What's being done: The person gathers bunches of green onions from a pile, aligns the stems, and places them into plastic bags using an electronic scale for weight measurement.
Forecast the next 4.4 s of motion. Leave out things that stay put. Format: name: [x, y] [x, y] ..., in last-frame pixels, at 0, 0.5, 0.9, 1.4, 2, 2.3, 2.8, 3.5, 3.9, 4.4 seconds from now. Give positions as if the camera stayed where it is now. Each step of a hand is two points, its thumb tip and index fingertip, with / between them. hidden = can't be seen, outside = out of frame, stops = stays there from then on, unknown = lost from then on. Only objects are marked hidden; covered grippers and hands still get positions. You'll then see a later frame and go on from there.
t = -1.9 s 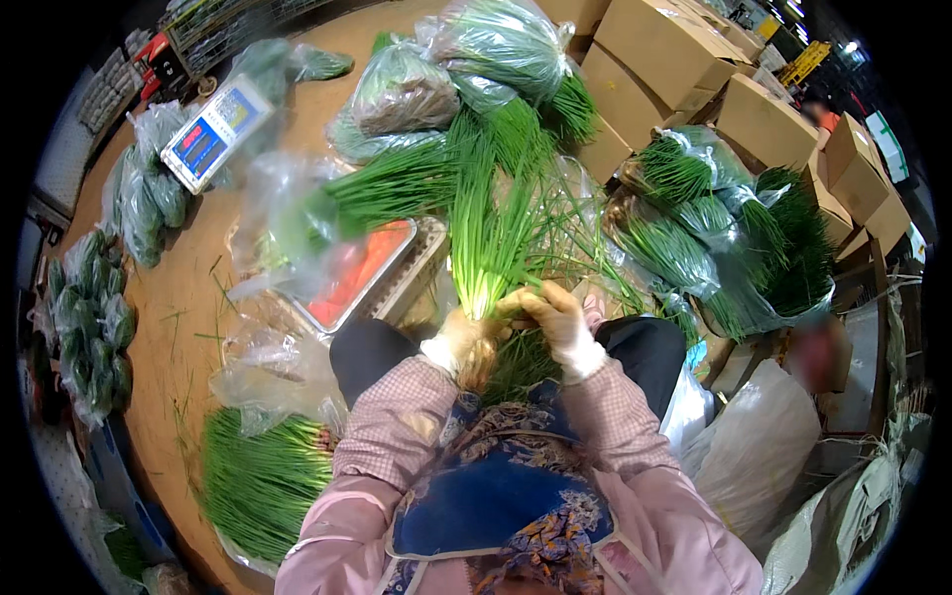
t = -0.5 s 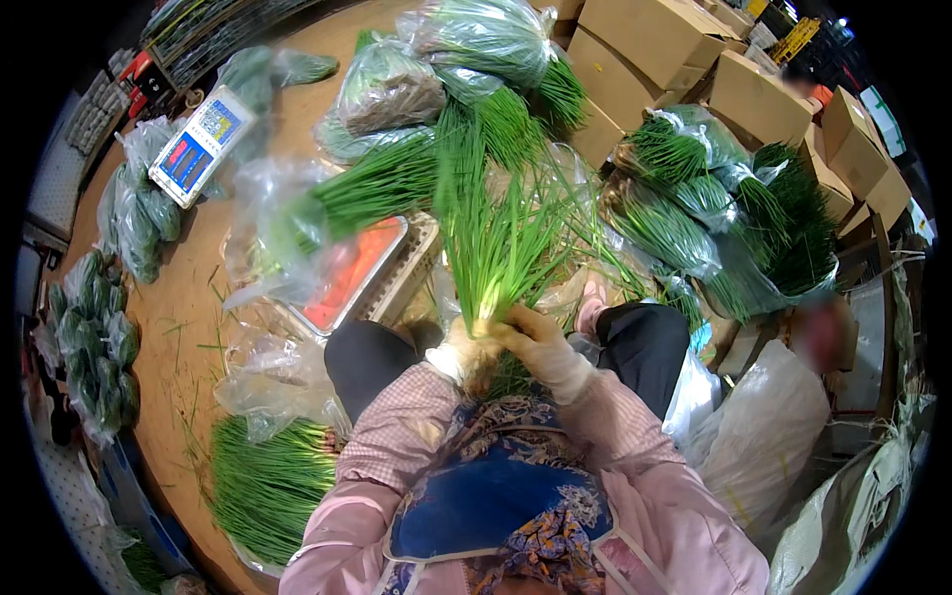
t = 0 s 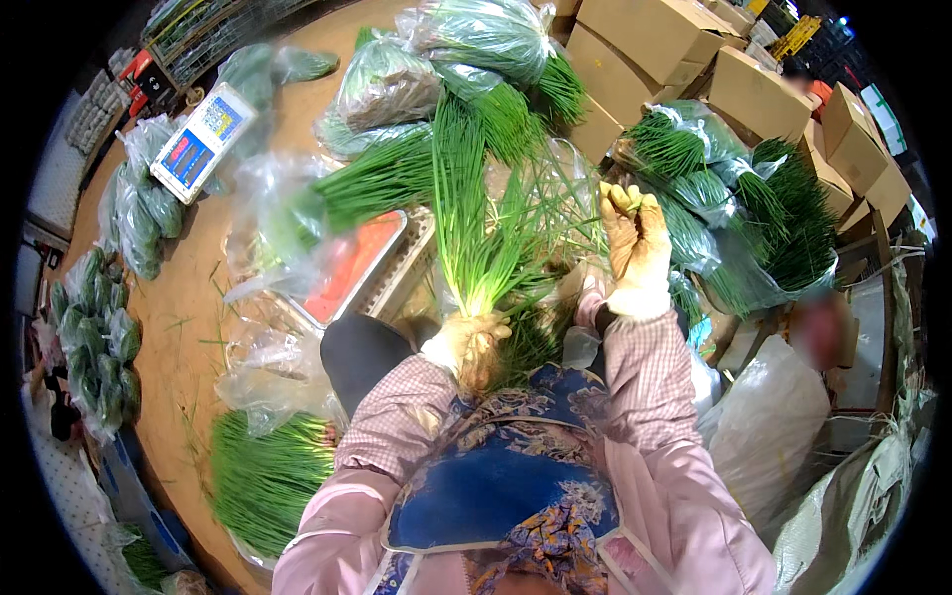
bunch of green onions: [476, 245] [506, 258] [535, 225] [518, 243] [490, 260] [487, 259] stops
left hand: [491, 317]/[497, 313] [508, 339]/[491, 324] [534, 308]/[540, 320] [520, 318]/[534, 329] [525, 329]/[522, 309] [524, 332]/[522, 311] [523, 334]/[518, 307] [493, 318]/[502, 320] [504, 324]/[511, 313] [514, 337]/[511, 319]
right hand: [633, 205]/[620, 212] [503, 301]/[491, 299] [543, 293]/[525, 288] [535, 307]/[514, 303] [515, 297]/[507, 298] [519, 297]/[530, 281] [509, 299]/[518, 299] [500, 282]/[503, 288] [505, 286]/[497, 282] [522, 256]/[528, 226]

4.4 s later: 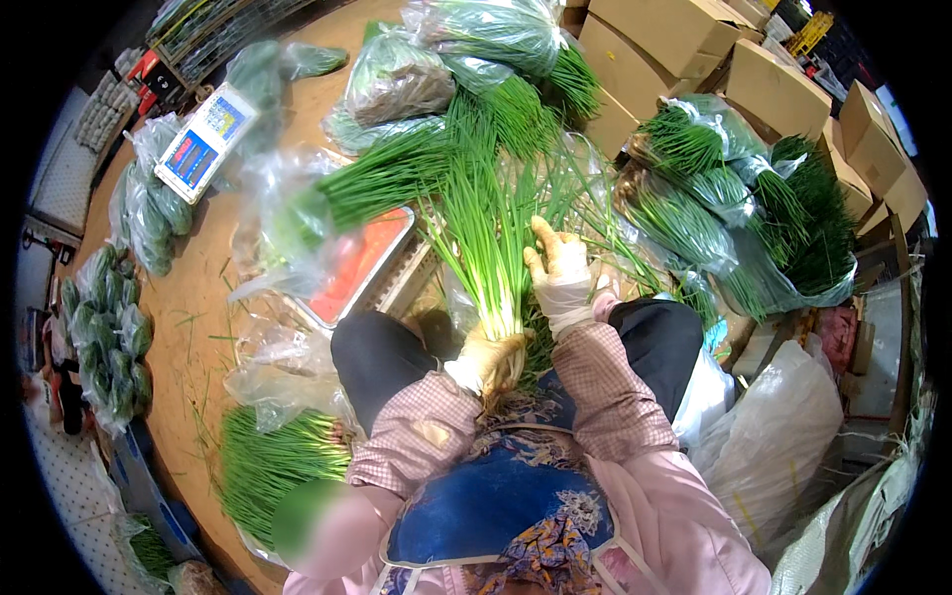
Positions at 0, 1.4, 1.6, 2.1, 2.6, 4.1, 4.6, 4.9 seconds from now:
bunch of green onions: [488, 256] [489, 258] [490, 259] [492, 260] [481, 263] [515, 277] [521, 253] [514, 265]
left hand: [521, 339]/[519, 320] [525, 338]/[519, 319] [524, 337]/[521, 320] [516, 329]/[521, 317] [491, 317]/[514, 313] [532, 352]/[528, 339] [526, 346]/[521, 325] [528, 340]/[522, 321]
right hand: [531, 256]/[537, 225] [518, 271]/[520, 276] [526, 263]/[525, 271] [565, 245]/[552, 245] [498, 294]/[504, 285] [602, 201]/[596, 206] [472, 287]/[477, 261] [476, 322]/[469, 315]

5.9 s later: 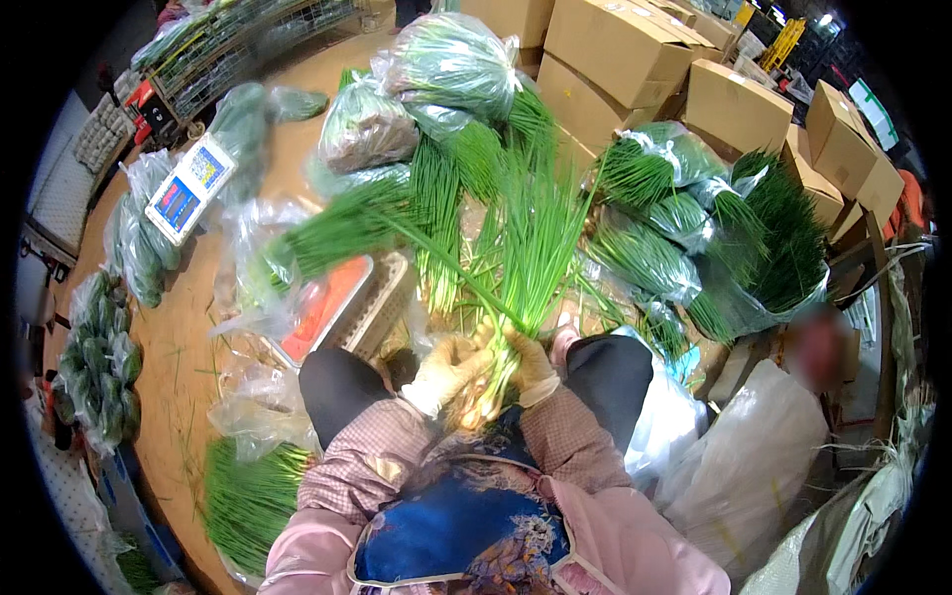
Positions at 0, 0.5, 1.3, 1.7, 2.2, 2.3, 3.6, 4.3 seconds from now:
bunch of green onions: [533, 275] [486, 272] [409, 181] [286, 236] [308, 211] [308, 211] hidden hidden
clear plastic bag with green onions: [263, 271] [263, 271] [242, 265] [255, 287] [268, 267] [261, 274] stops
left hand: [491, 361]/[478, 351] [490, 358]/[478, 348] [272, 254]/[249, 246] [240, 285]/[225, 285] [256, 255]/[235, 247] [244, 251]/[221, 242] [387, 264]/[388, 250] [447, 331]/[452, 324]
right hand: [506, 329]/[487, 317] [510, 341]/[527, 298] [403, 194]/[388, 189] [290, 267]/[287, 265] [274, 301]/[257, 281] [312, 274]/[306, 254] [440, 295]/[434, 298] [447, 313]/[455, 328]

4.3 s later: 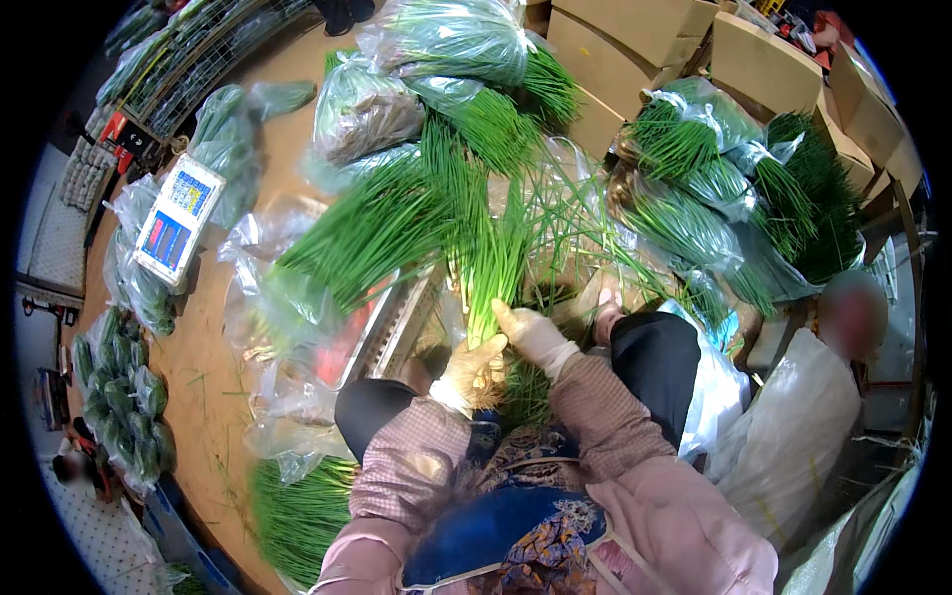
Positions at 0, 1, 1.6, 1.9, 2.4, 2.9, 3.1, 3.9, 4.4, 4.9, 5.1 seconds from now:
bunch of green onions: [492, 275] [506, 256] [513, 281] [522, 289] [397, 206] [345, 250] [345, 250] hidden hidden hidden hidden
small bunch of green onions: hidden hidden hidden hidden hidden [465, 258] [465, 258] [509, 232] [454, 221] [461, 225] [455, 219]
single green onion stalk: hidden hidden hidden hidden hidden hidden hidden hidden hidden [525, 250] [533, 217]
left hand: [496, 339]/[498, 329] [519, 390]/[505, 365] [534, 365]/[532, 355] [469, 299]/[456, 283] [268, 295]/[247, 290] [255, 303]/[222, 290] [313, 287]/[308, 270] [407, 277]/[405, 259] [451, 256]/[460, 258] [455, 255]/[463, 251] [451, 272]/[461, 257]
right hand: [491, 316]/[498, 328] [495, 343]/[481, 327] [549, 341]/[548, 286] [496, 283]/[474, 279] [311, 253]/[307, 250] [431, 195]/[433, 181] [484, 295]/[502, 288] [506, 270]/[501, 273] [518, 310]/[528, 309] [540, 282]/[537, 279] [546, 246]/[536, 238]

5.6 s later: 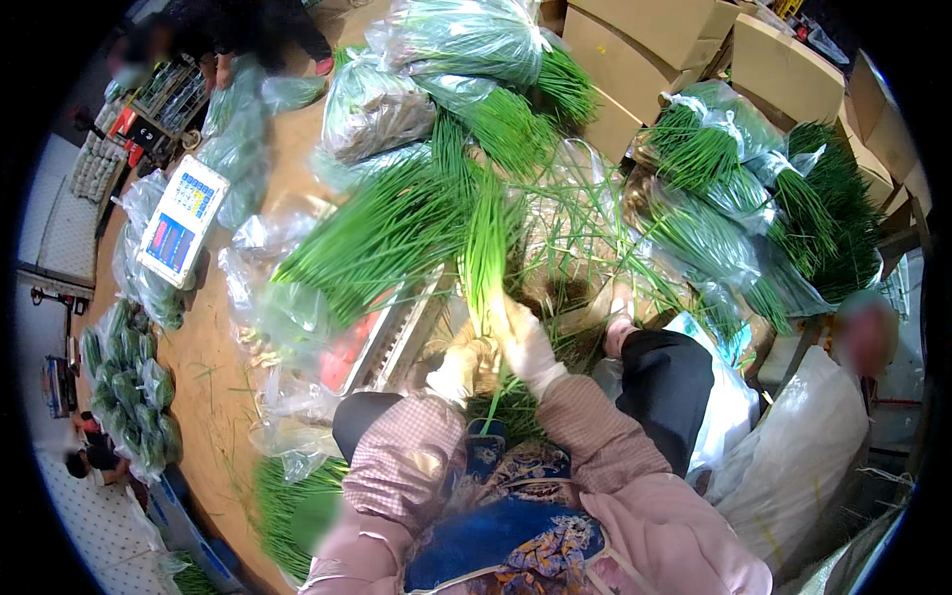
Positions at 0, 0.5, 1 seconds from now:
small bunch of green onions: [485, 260] [464, 283] [462, 292]
left hand: [495, 331]/[498, 309] [474, 351]/[483, 349] [476, 377]/[484, 372]
right hand: [499, 321]/[500, 290] [546, 363]/[536, 334] [483, 350]/[495, 337]

